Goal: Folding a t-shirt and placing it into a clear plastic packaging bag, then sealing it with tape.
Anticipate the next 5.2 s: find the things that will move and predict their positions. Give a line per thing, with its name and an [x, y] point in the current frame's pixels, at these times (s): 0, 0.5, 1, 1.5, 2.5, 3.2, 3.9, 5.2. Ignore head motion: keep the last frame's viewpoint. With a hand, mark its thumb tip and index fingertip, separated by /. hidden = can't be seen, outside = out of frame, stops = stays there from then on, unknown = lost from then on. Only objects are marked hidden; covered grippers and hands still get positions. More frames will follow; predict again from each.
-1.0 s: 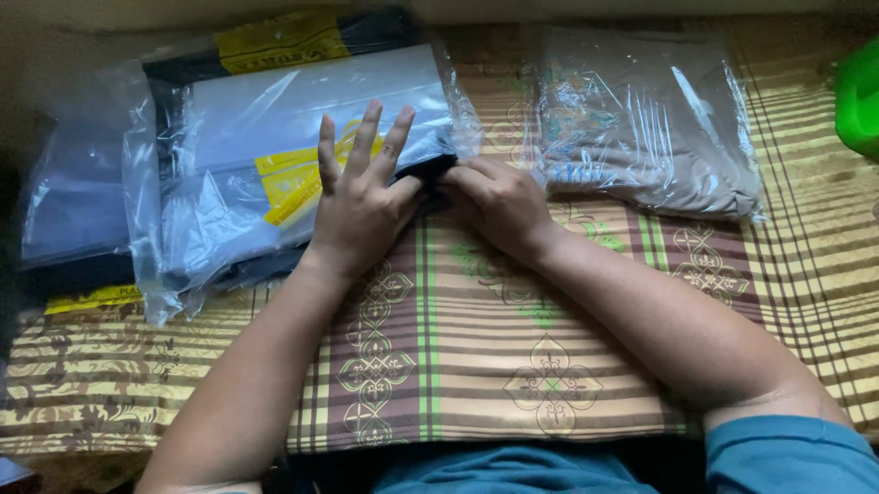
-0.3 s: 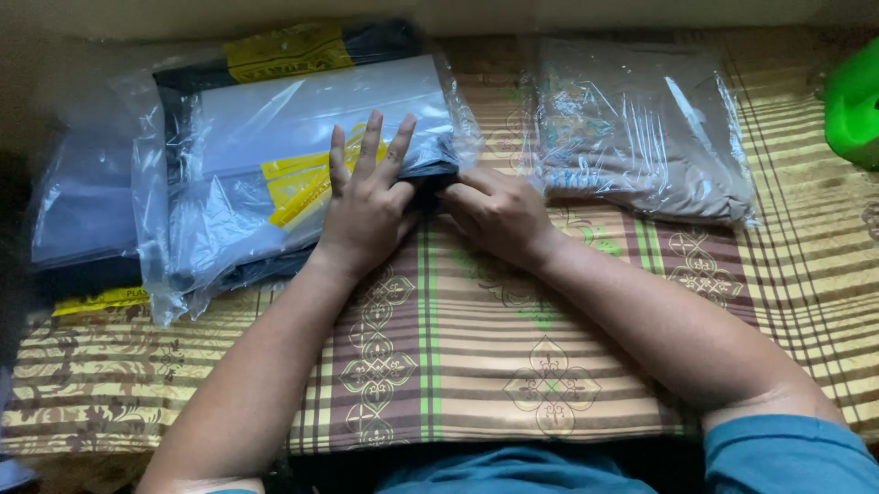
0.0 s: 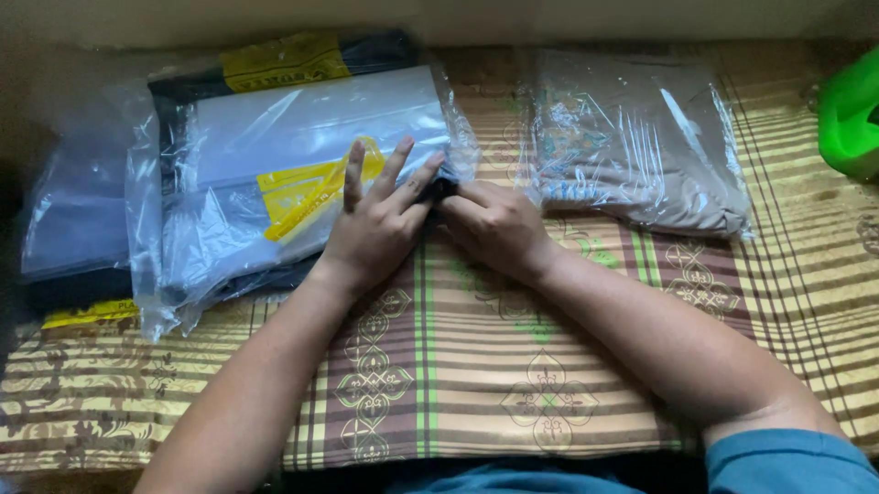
left hand: [424, 205]/[433, 202] [429, 205]/[420, 208] [427, 208]/[412, 211] [428, 208]/[410, 212] [431, 210]/[412, 221] [431, 226]/[415, 217] [434, 226]/[420, 212] [431, 223]/[414, 218]

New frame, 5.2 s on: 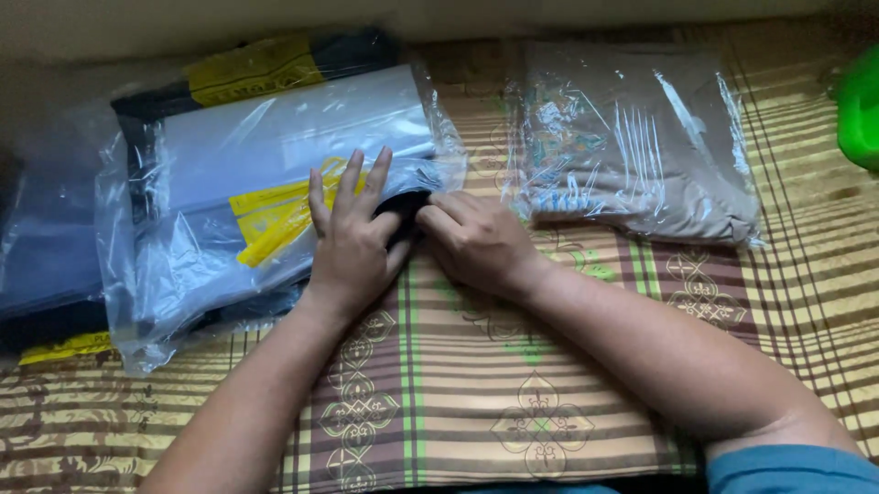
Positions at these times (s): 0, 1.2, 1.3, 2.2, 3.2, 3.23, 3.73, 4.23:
black plastic bag: [402, 209] [407, 212] [408, 210] [411, 217] [312, 288] [307, 289] [311, 329] [343, 361]
left hand: [412, 236]/[394, 232] [409, 242]/[398, 233] [409, 243]/[397, 231] [402, 245]/[397, 243] [437, 292]/[447, 260] [439, 295]/[448, 263] [465, 388]/[467, 372] [495, 455]/[536, 430]
right hand: [426, 228]/[428, 223] [427, 229]/[426, 222] [426, 230]/[426, 220] [436, 245]/[426, 214] [436, 238]/[437, 222] [436, 239]/[441, 225] [444, 234]/[438, 220] [445, 234]/[434, 203]

